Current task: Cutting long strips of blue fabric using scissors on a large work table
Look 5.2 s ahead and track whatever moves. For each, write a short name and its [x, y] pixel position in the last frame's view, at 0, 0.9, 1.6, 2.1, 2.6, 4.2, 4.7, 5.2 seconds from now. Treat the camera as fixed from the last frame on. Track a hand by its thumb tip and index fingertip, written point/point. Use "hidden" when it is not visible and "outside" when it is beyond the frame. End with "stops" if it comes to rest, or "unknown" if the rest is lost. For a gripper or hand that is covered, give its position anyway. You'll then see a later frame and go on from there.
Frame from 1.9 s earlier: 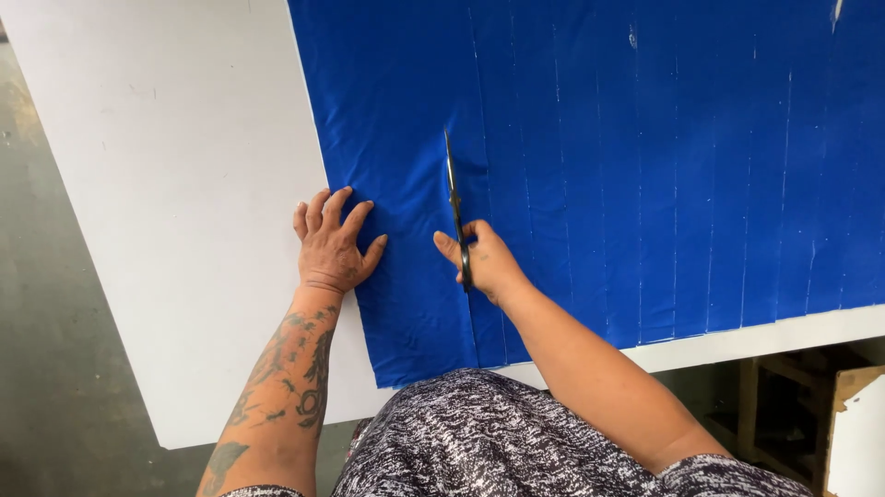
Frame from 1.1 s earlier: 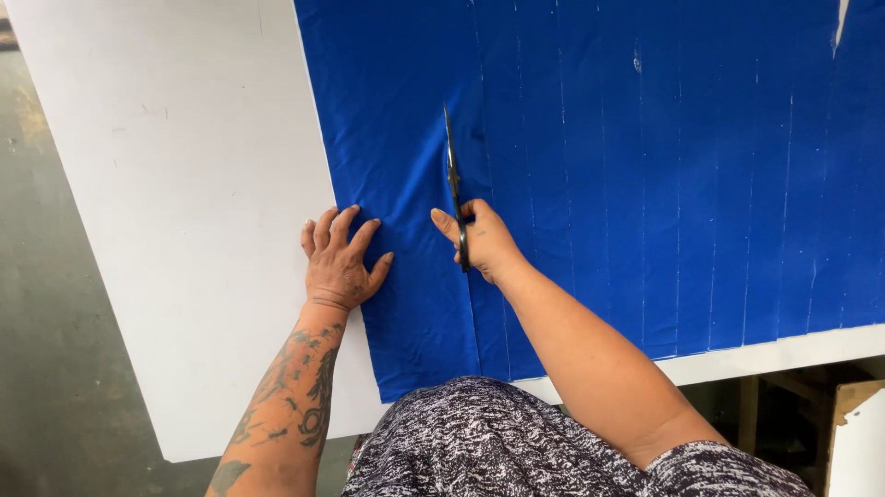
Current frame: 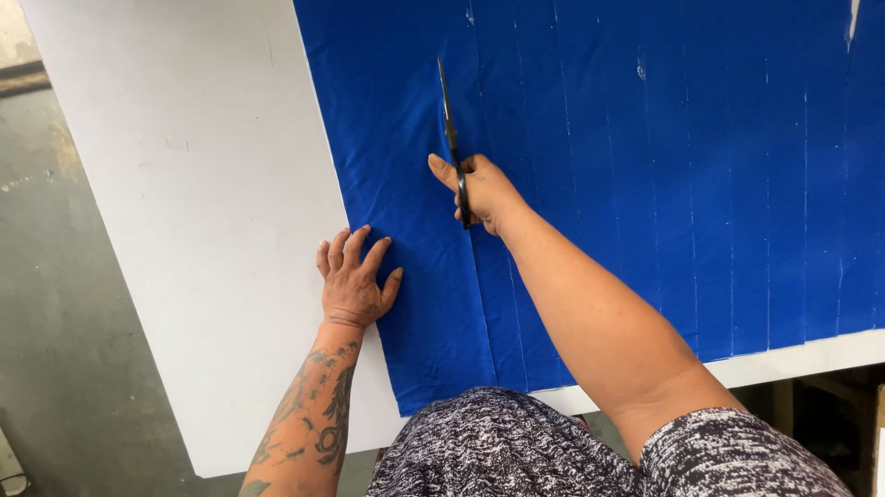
black-handled scissors: [452, 139] [443, 113] [436, 71] [432, 58] [484, 9] outside outside [866, 398]
blue fabric sheet with slits: [611, 193] [611, 193] [611, 193] [611, 193] [611, 193] [611, 193] [635, 206] [617, 218]
left hand: [399, 269]/[387, 239] [395, 270]/[384, 241] [396, 271]/[384, 241] [396, 271]/[384, 241] [416, 249]/[407, 220] unknown
right hand: [429, 156]/[452, 178] [421, 126]/[443, 142] [409, 79]/[436, 105] [407, 70]/[434, 88] [449, 18]/[479, 51] outside outside [865, 424]/[852, 388]

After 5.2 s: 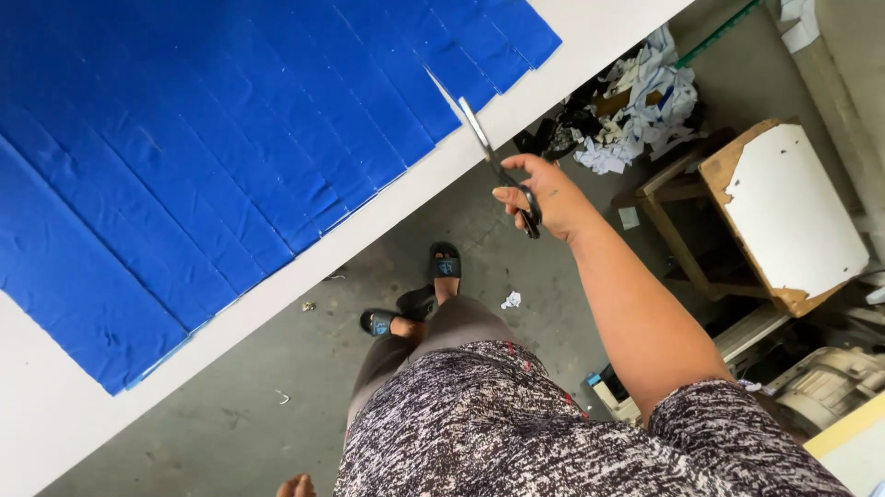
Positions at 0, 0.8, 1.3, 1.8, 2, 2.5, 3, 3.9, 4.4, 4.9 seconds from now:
black-handled scissors: [498, 167] [425, 225] [373, 265] [347, 286] [319, 306] [291, 321] [265, 325] [264, 296] [262, 382] [211, 400]
blue fabric sheet with slits: [235, 117] [198, 154] [211, 149] [216, 147] [219, 150] [222, 147] [229, 131] [264, 132] [314, 165] [314, 165]
left hand: [306, 468]/[308, 467] [298, 477]/[301, 477] [286, 481]/[293, 476] [277, 495]/[285, 489] outside outside outside [132, 442]/[119, 425] [160, 405]/[142, 375] [165, 396]/[156, 362]
right hand: [494, 191]/[500, 166] [415, 244]/[431, 220] [368, 285]/[381, 260] [334, 303]/[354, 280] [315, 328]/[327, 300] [285, 341]/[302, 311] [260, 345]/[277, 320] [264, 326]/[283, 294] [252, 424]/[282, 390] [196, 447]/[236, 416]

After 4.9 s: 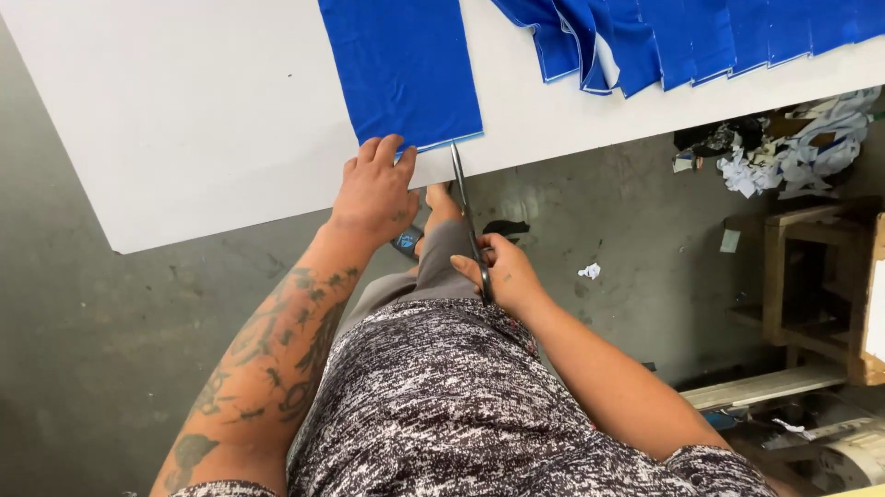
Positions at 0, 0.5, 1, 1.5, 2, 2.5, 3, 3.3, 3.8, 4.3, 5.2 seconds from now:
black-handled scissors: [467, 218] [456, 207] [450, 195] [452, 192] [447, 175] [448, 162] [444, 146] [433, 112] [425, 82] [421, 58] [415, 18]
left hand: [413, 194]/[412, 153] [424, 184]/[431, 142] [420, 182]/[432, 142] [420, 182]/[432, 143] [415, 180]/[429, 151] [414, 180]/[427, 161] [412, 187]/[425, 170] [415, 186]/[423, 172] [415, 183]/[423, 174] [412, 183]/[424, 175] [371, 90]/[375, 62]
right hand: [450, 259]/[470, 248] [436, 239]/[458, 231] [431, 233]/[454, 224] [432, 228]/[456, 223] [423, 208]/[449, 205] [424, 192]/[448, 197] [426, 173]/[450, 181] [410, 141]/[437, 150] [401, 108]/[430, 127] [396, 79]/[426, 102] [391, 45]/[424, 69]

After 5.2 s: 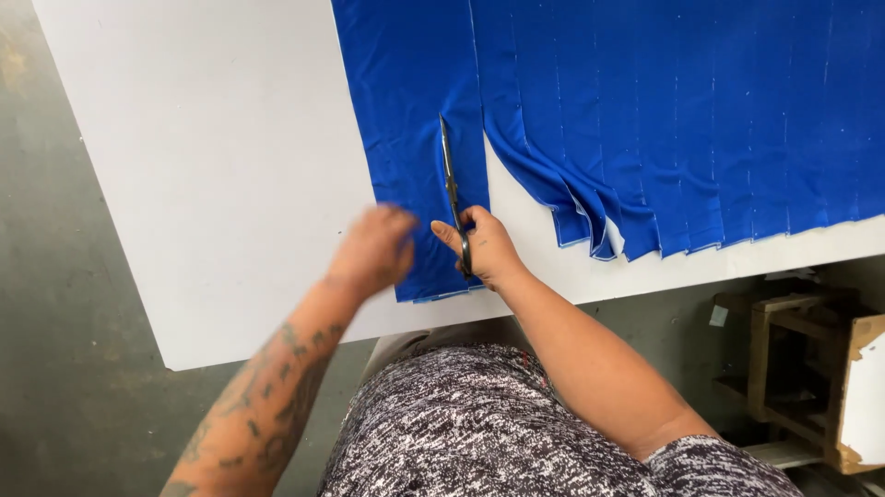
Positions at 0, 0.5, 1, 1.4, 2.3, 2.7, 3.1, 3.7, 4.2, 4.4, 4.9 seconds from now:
black-handled scissors: [452, 193] [451, 169] [445, 138] [444, 122] [436, 75] [430, 40] [426, 18] outside outside outside outside
left hand: [408, 244]/[414, 223] [400, 147]/[378, 82] [403, 153]/[380, 85] [402, 153]/[381, 86] [403, 156]/[382, 90] [403, 156]/[380, 91] [402, 156]/[381, 90] [401, 160]/[378, 94] stops
right hand: [432, 221]/[455, 227] [431, 200]/[455, 206] [421, 161]/[447, 176] [417, 144]/[445, 160] [408, 98]/[437, 117] [401, 58]/[430, 86] [397, 28]/[424, 65] outside/[416, 18] outside outside outside

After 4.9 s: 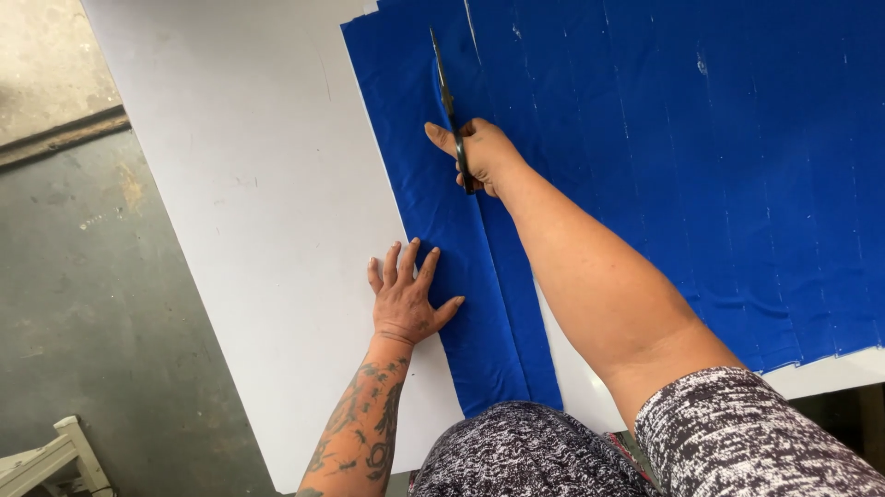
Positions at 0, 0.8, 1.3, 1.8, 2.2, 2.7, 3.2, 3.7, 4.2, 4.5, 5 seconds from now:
black-handled scissors: [451, 109] [445, 89] [439, 69] [465, 60] [525, 222] [600, 420] [563, 486] [517, 465] [515, 461] [514, 460] [512, 454]
long blue fabric strip: [502, 237] [502, 237] [502, 237] [504, 225] [507, 250] [537, 284] [551, 218] stops
left hand: [460, 300]/[435, 250] [461, 301]/[435, 252] [461, 300]/[435, 254] [460, 300]/[433, 253] [457, 290]/[429, 239] [451, 412]/[442, 384] [470, 434]/[474, 406] stops
right hand: [427, 122]/[453, 140] [425, 101]/[446, 118] [408, 75]/[441, 100] [434, 67]/[465, 92] [504, 265]/[525, 247] [595, 448]/[594, 439] outside outside/[518, 478] outside/[517, 471] stops

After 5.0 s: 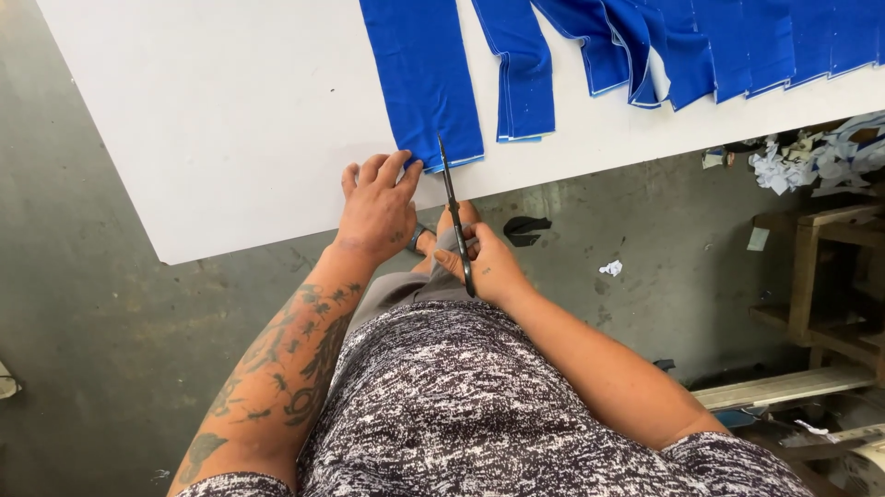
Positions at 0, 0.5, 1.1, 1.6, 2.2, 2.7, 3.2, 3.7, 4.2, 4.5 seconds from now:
black-handled scissors: [455, 215] [457, 214] [450, 187] [445, 164] [439, 131] [433, 105] [426, 69] [421, 50] [417, 22] outside
left hand: [407, 206]/[418, 167] [409, 203]/[419, 162] [404, 202]/[422, 168] [407, 205]/[422, 169] [410, 206]/[424, 171] [410, 207]/[423, 170] [414, 204]/[421, 170] [386, 87]/[380, 74] outside [386, 4]/outside
right hand: [433, 250]/[459, 238] [437, 250]/[460, 241] [428, 220]/[452, 220] [420, 196]/[447, 202] [418, 163]/[442, 169] [407, 138]/[435, 147] [401, 99]/[430, 113] [395, 81]/[426, 100] [391, 55]/[424, 73] [383, 13]/[420, 44]

